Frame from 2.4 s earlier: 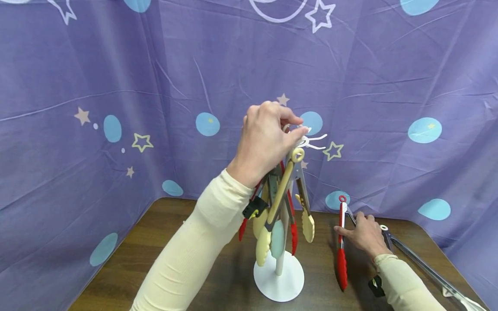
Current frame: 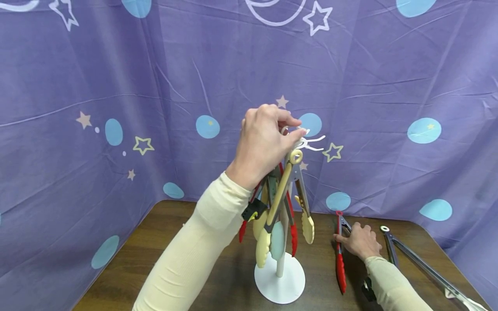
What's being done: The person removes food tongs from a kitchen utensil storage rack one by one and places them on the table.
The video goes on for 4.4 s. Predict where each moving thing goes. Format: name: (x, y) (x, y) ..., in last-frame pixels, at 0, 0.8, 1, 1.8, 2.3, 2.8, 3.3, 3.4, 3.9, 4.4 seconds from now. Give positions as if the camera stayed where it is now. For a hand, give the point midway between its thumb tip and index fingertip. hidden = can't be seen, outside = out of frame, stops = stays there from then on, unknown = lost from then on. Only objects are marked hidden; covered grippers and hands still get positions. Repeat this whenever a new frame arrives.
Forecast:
right hand: (340, 234) (339, 235) (339, 236) (339, 237) (339, 237) (339, 233) (339, 231) (339, 230) (335, 226) (331, 224)

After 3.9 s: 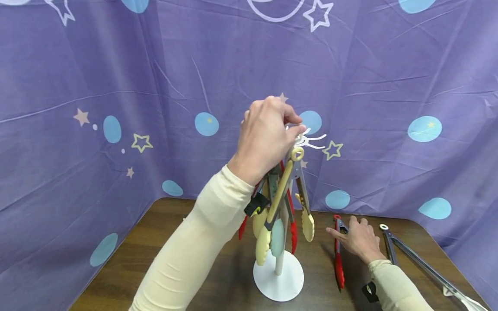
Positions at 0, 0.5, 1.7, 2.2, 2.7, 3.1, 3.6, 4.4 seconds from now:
yellow silicone-tipped tongs: (279, 197) (282, 197) (303, 199) (307, 198) stops
right hand: (334, 225) (330, 222) (326, 192) (322, 186) (310, 189) (300, 191) (295, 191) (298, 189)

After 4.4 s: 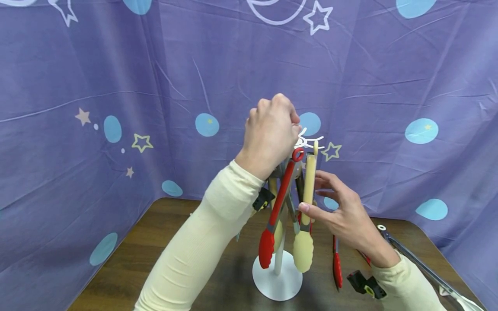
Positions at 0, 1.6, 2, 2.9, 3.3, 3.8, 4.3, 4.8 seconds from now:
yellow silicone-tipped tongs: (308, 197) (330, 199) (336, 200) (338, 203) (333, 206) (329, 208) (325, 212) (318, 216)
right hand: (298, 188) (320, 189) (328, 191) (332, 194) (328, 196) (325, 198) (323, 201) (318, 206)

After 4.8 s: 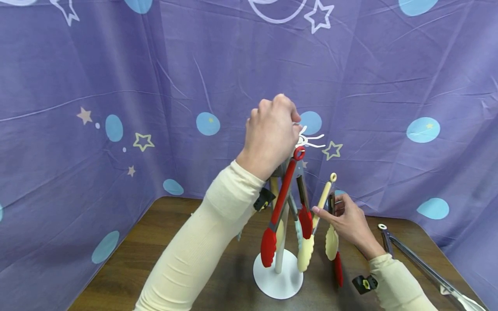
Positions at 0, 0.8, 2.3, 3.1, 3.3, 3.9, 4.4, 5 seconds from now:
yellow silicone-tipped tongs: (319, 215) (313, 225) (296, 238) (295, 240) (295, 240) (294, 242) stops
right hand: (318, 206) (309, 218) (299, 222) (298, 226) (299, 228) (298, 231) (297, 232) (295, 235)

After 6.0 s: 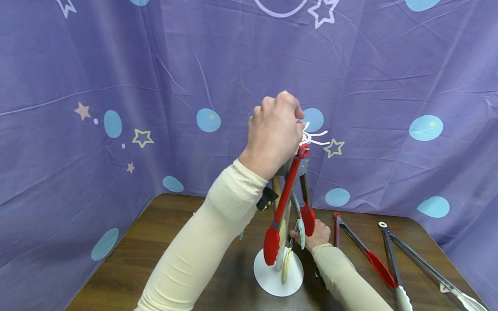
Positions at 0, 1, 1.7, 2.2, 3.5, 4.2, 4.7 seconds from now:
left hand: (297, 120) (296, 121) (298, 120) (301, 115) (247, 128) (228, 156) (222, 172)
right hand: (293, 233) (297, 225) (308, 220) (310, 217) (321, 215) (331, 203) (338, 190)

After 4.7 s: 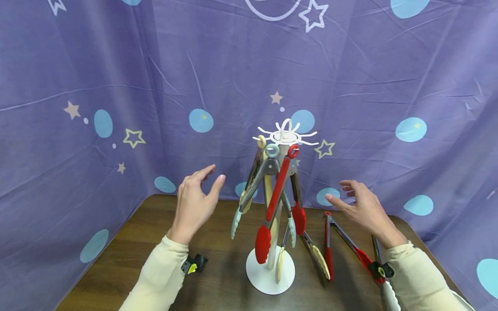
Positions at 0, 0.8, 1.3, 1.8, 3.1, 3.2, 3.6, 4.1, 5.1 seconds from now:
left hand: (214, 172) (213, 193) (209, 196) (208, 196) (209, 194) (210, 193) (214, 191) (221, 188) (223, 185)
right hand: (328, 190) (328, 164) (328, 141) (315, 124) (287, 125) (284, 125) (278, 127) stops

